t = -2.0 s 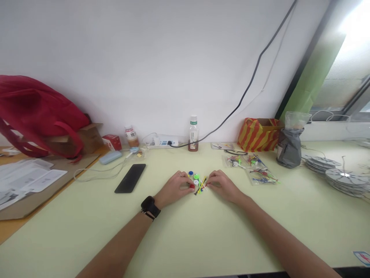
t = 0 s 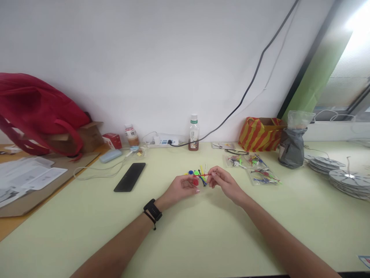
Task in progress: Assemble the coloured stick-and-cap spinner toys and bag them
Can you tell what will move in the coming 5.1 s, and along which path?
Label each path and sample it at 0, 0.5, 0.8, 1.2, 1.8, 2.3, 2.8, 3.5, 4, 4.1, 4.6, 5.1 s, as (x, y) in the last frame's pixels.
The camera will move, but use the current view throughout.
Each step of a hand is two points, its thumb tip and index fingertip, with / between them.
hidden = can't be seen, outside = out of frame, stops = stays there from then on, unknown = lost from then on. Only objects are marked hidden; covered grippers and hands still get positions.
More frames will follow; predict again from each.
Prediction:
red cap: (195, 182) (197, 183) (198, 185) (199, 186) (199, 182) (198, 181) (200, 184) (198, 182) (199, 184) (200, 184) (211, 171) (222, 176)
red stick: (206, 175) (204, 181) (203, 182) (203, 185) (202, 189) (200, 187) (201, 188) (200, 185) (200, 187) (200, 190) (211, 168) (219, 173)
left hand: (200, 191)/(200, 181) (201, 187)/(204, 181) (200, 188)/(202, 183) (202, 190)/(204, 188) (200, 187)/(200, 181) (197, 183)/(198, 179) (199, 187)/(199, 182) (198, 184)/(199, 180) (199, 186)/(200, 181) (199, 185)/(200, 181) (190, 174)/(191, 173) (187, 178)/(189, 176)
right hand: (212, 172)/(210, 177) (206, 182)/(204, 182) (205, 182)/(204, 181) (205, 183)/(204, 181) (209, 177)/(207, 171) (208, 178)/(216, 194) (202, 185)/(204, 189) (206, 183)/(212, 195) (202, 185)/(202, 185) (202, 185)/(202, 184) (213, 173)/(213, 174) (224, 176)/(225, 181)

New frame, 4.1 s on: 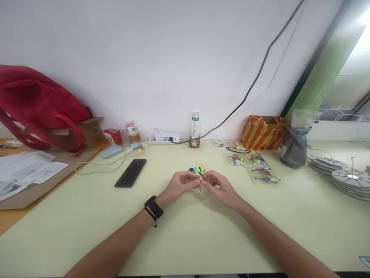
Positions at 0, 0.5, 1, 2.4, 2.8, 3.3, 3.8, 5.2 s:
red cap: (201, 181) (212, 169) (223, 173) (224, 172) hidden hidden hidden hidden
red stick: (201, 187) (212, 166) (221, 171) (223, 171) (228, 176) stops
yellow cap: hidden hidden (187, 173) (183, 170) (185, 174) (190, 179) (200, 193) (203, 196)
left hand: (200, 182)/(201, 178) (191, 171)/(192, 170) (188, 175)/(189, 173) (186, 170)/(187, 171) (190, 181)/(187, 180) (197, 189)/(197, 183) (206, 209)/(203, 198) (209, 209)/(210, 199)
right hand: (203, 182)/(203, 181) (214, 170)/(214, 171) (225, 174)/(226, 179) (224, 173)/(225, 173) (205, 182)/(201, 176) (204, 182)/(204, 179) (205, 180)/(203, 180) (213, 177)/(209, 176)

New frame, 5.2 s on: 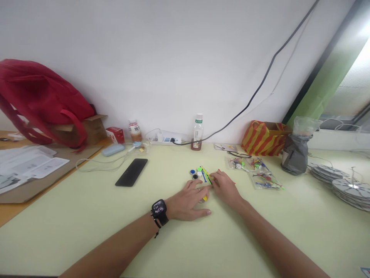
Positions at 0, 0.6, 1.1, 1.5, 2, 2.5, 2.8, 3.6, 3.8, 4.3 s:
yellow cap: (205, 198) (204, 195) (200, 184) (200, 181) (201, 186) (199, 180) (200, 182) (204, 185) (205, 185) (202, 182)
yellow stick: (208, 175) (210, 172) (212, 171) (198, 184) (207, 183) (200, 180) (196, 184) (205, 189) stops
left hand: (211, 212)/(211, 202) (209, 203)/(211, 199) (204, 187)/(205, 183) (206, 187)/(205, 180) (206, 191)/(206, 186) (204, 186)/(201, 181) (203, 186)/(202, 181) (205, 189)/(205, 187) (204, 188)/(205, 181) (202, 185)/(201, 181)
right hand: (214, 180)/(210, 179) (215, 181)/(211, 175) (215, 174)/(214, 170) (207, 183)/(207, 184) (207, 181)/(205, 179) (205, 184)/(201, 178) (209, 179)/(206, 175) (209, 177)/(206, 176) (211, 176)/(208, 171) (212, 178)/(211, 187)

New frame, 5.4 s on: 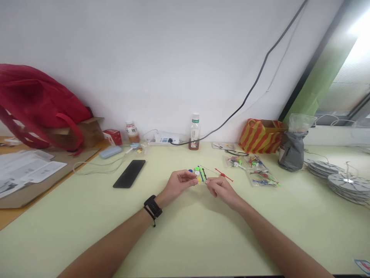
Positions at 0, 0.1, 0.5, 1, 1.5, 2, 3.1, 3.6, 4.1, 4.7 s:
yellow cap: (199, 180) (199, 180) (200, 182) (209, 173) (216, 175) (221, 176) hidden hidden hidden hidden
yellow stick: (201, 185) (202, 187) (201, 185) (209, 174) (213, 178) (217, 174) hidden hidden hidden hidden
black cap: hidden hidden hidden (193, 176) (193, 177) (195, 186) (196, 184) (197, 181) stops
black stick: (205, 175) (205, 175) (205, 175) (205, 175) (205, 175) (205, 175) (208, 176) (207, 177) (210, 170) (211, 181)
left hand: (199, 183)/(197, 178) (199, 183)/(197, 178) (199, 184)/(198, 180) (195, 179)/(196, 172) (193, 183)/(196, 177) (197, 189)/(198, 187) (201, 189)/(201, 183) (202, 187)/(202, 182) (202, 187)/(202, 180) (203, 191)/(201, 179)
right hand: (204, 181)/(212, 195) (204, 181)/(211, 191) (203, 182)/(202, 179) (210, 174)/(209, 176) (220, 181)/(220, 187) (225, 178)/(223, 183) (212, 177)/(209, 176) (210, 178)/(206, 179) (208, 176)/(207, 184) (207, 178)/(210, 181)

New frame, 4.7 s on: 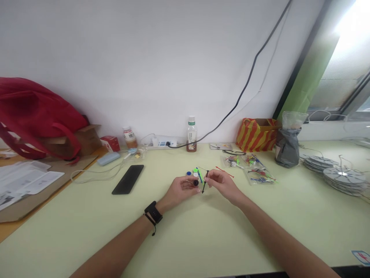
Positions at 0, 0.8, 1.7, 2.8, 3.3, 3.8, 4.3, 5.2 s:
black stick: (205, 182) (201, 184) (200, 184) (202, 191) (200, 183) stops
right hand: (205, 179)/(208, 182) (201, 185)/(202, 188) (201, 186)/(202, 186) (207, 178)/(205, 168) (205, 178)/(214, 191) (202, 183)/(203, 180) (204, 182)/(201, 173) (202, 184)/(217, 192)

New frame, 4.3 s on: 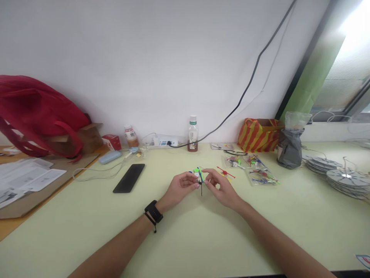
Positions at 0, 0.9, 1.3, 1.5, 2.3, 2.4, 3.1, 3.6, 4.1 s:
right hand: (205, 182)/(202, 174) (203, 185)/(218, 192) (203, 185)/(218, 192) (203, 185)/(218, 192) (205, 185)/(218, 194) (205, 185)/(216, 192) (204, 184)/(214, 190) (204, 185)/(213, 191) (207, 179)/(205, 175)

